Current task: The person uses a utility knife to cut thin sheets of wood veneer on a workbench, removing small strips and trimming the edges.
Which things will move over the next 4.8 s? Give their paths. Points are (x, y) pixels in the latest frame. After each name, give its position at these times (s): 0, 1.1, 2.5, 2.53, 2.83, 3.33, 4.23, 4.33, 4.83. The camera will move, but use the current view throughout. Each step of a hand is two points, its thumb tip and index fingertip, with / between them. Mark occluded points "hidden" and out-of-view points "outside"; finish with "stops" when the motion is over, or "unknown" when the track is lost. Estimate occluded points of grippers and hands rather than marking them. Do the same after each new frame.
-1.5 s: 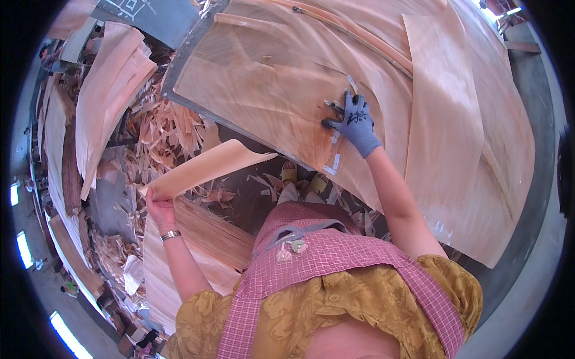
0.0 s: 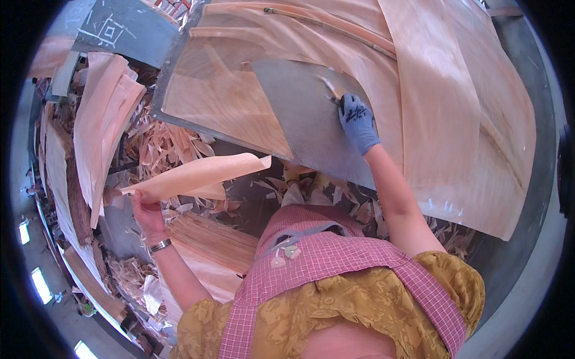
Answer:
utility knife: (337, 101) (409, 149) (411, 150) (411, 150) (407, 152) (406, 152) (324, 171) (324, 169) (338, 178)
curved veneer patch piece: (199, 175) (329, 106) (331, 133) (331, 133) (330, 133) (329, 133) (333, 133) (333, 131) (331, 126)
small veneer offcut strip: hidden (280, 158) (321, 197) (321, 197) (317, 193) (312, 196) (301, 199) (299, 199) hidden
left hand: (134, 194)/(139, 186) (272, 98)/(271, 97) (313, 176)/(313, 176) (312, 176)/(312, 175) (309, 173)/(306, 170) (307, 172)/(306, 171) (282, 185)/(282, 180) (283, 177)/(279, 170) (282, 96)/(280, 99)
right hand: (341, 106)/(346, 103) (394, 153)/(393, 152) (401, 157)/(399, 159) (401, 158)/(399, 159) (398, 159)/(397, 162) (398, 158)/(395, 159) (334, 170)/(330, 154) (334, 169)/(331, 154) (342, 182)/(341, 161)

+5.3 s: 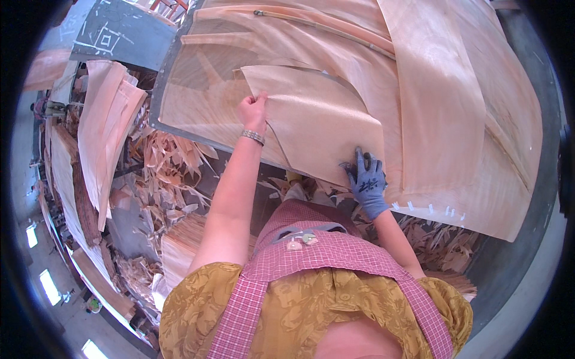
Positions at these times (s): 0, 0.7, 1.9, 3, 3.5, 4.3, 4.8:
utility knife: (349, 168) (348, 83) (345, 75) (338, 190) (344, 184) (344, 168) (356, 149)
curved veneer patch piece: (319, 123) (321, 125) (322, 122) (318, 124) (317, 124) (317, 125) (303, 116)
left hand: (265, 92)/(262, 99) (262, 90)/(260, 97) (270, 97)/(254, 97) (268, 94)/(249, 94) (265, 95)/(246, 95) (334, 124)/(331, 91) (172, 46)/(171, 51)
right hand: (350, 171)/(359, 149) (346, 90)/(355, 87) (346, 83)/(355, 79) (342, 193)/(344, 173) (340, 188)/(350, 163) (343, 173)/(358, 149) (350, 146)/(351, 141)

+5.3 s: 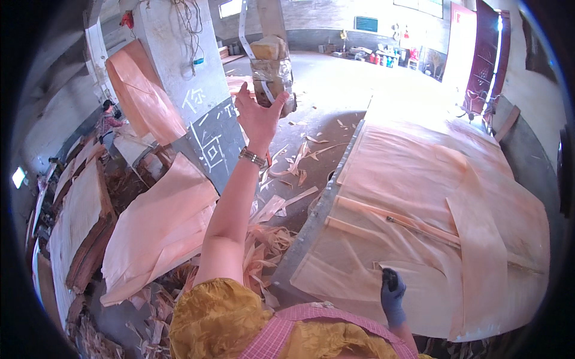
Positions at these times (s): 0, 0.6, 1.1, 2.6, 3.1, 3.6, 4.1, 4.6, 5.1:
utility knife: (387, 275) (294, 116) (299, 92) (284, 151) (283, 201) (281, 157) (285, 168) (307, 241) (335, 332)
white paper tape strip: (268, 92) (268, 92) (267, 85) (282, 184) (263, 175) (250, 180) (243, 187) (265, 241) (334, 313)
left hand: (282, 94)/(248, 89) (258, 93)/(254, 86) (279, 99)/(265, 98) (265, 220)/(269, 213) (268, 133)/(273, 139) (265, 146)/(269, 151) (262, 141)/(265, 148) (293, 210)/(291, 221) (344, 284)/(339, 280)
right hand: (387, 276)/(386, 272) (287, 116)/(296, 101) (290, 89)/(290, 86) (274, 152)/(275, 150) (275, 197)/(277, 193) (271, 159)/(268, 160) (268, 166)/(269, 168) (289, 230)/(301, 227) (332, 325)/(331, 322)

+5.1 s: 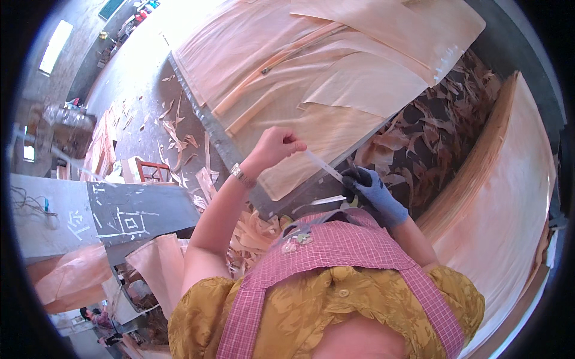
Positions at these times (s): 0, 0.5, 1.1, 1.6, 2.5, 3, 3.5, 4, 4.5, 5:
utility knife: (354, 180) (346, 128) (341, 128) (389, 129) (418, 59) (372, 57) (380, 67) (411, 78) (424, 89) (437, 75)
white paper tape strip: (331, 171) (328, 120) (326, 123) (377, 126) (411, 65) (377, 77) (373, 70) (405, 84) (420, 97) (428, 78)
left hand: (303, 145)/(295, 148) (312, 98)/(305, 97) (313, 116)/(311, 103) (321, 122)/(323, 103) (357, 67)/(354, 50) (353, 63)/(351, 56) (358, 67)/(362, 60) (395, 77)/(400, 70) (417, 92)/(423, 80) (414, 87)/(418, 77)
right hand: (344, 179)/(340, 178) (340, 132)/(339, 136) (334, 130)/(334, 135) (378, 134)/(377, 133) (412, 63)/(407, 64) (366, 59)/(368, 61) (377, 69)/(380, 71) (406, 79)/(405, 82) (420, 91)/(424, 94) (434, 79)/(430, 79)

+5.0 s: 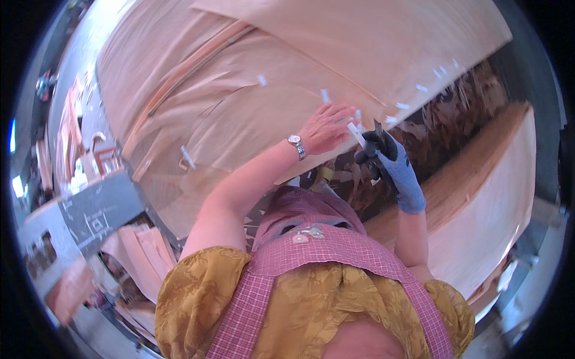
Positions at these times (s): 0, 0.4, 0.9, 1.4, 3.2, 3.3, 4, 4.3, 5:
utility knife: (380, 135) (239, 87) (247, 95) (252, 101) outside outside outside outside hidden
long rectangular veneer sheet: (328, 40) (328, 40) (328, 40) (328, 40) outside outside outside outside outside
bamboo stick: (247, 31) (247, 31) (247, 31) (247, 31) outside outside outside outside outside
white paper tape strip: (359, 137) (224, 98) (234, 107) (241, 111) (391, 169) (397, 169) (496, 96) (514, 54) (418, 157)
large veneer sheet: (274, 54) (274, 54) (274, 54) (274, 54) (274, 54) (274, 54) (274, 54) (274, 54) (339, 23)
left hand: (340, 133)/(353, 119) (218, 119)/(206, 105) (227, 111)/(220, 98) (235, 120)/(228, 105) (390, 81)/(389, 62) (391, 79)/(389, 61) outside outside (363, 114)/(361, 141)
right hand: (368, 144)/(365, 138) (232, 100)/(235, 100) (238, 107)/(246, 106) (247, 111)/(255, 108) outside outside outside outside outside

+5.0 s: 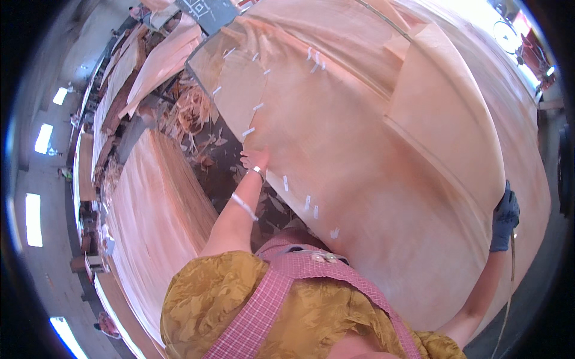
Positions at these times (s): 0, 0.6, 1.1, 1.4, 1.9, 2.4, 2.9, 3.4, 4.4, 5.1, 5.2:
utility knife: hidden hidden hidden hidden hidden hidden hidden hidden hidden (393, 184) (383, 214)
curved veneer patch piece: (240, 92) (247, 89) (243, 89) (245, 88) (251, 91) (252, 94) (247, 89) (236, 83) (245, 87) stops
long rectangular veneer sheet: (447, 121) (433, 136) (417, 119) (422, 121) (405, 115) (385, 103) (376, 94) (381, 90) (367, 58) (336, 61) (336, 61)
bamboo stick: (463, 90) (408, 61) (391, 58) (398, 54) (385, 56) (366, 54) (358, 48) (356, 46) (344, 38) (308, 60) (308, 60)
white paper tape strip: (245, 206) (247, 202) (235, 195) (235, 194) (228, 161) (220, 131) (205, 129) (200, 128) (203, 151) (193, 116) (200, 102)
large veneer sheet: (373, 139) (364, 133) (354, 127) (357, 123) (346, 114) (336, 100) (329, 93) (321, 86) (340, 92) (327, 93) (332, 92)
left hand: (267, 147)/(249, 152) (248, 137)/(251, 144) (247, 131)/(245, 137) (243, 124)/(245, 127) (224, 100)/(224, 106) (219, 83)/(214, 88) (208, 72)/(208, 77) (200, 66)/(200, 69) (211, 99)/(212, 102) (210, 68)/(205, 68) (212, 61)/(206, 61)
right hand: (506, 199)/(508, 182) (486, 213)/(489, 199) (476, 209)/(481, 199) (477, 210)/(483, 199) (464, 211)/(471, 202) (443, 206)/(451, 200) (436, 200)/(444, 191) (440, 197)/(448, 190) (408, 151)/(414, 151) (393, 186)/(403, 182) (376, 210)/(388, 206)

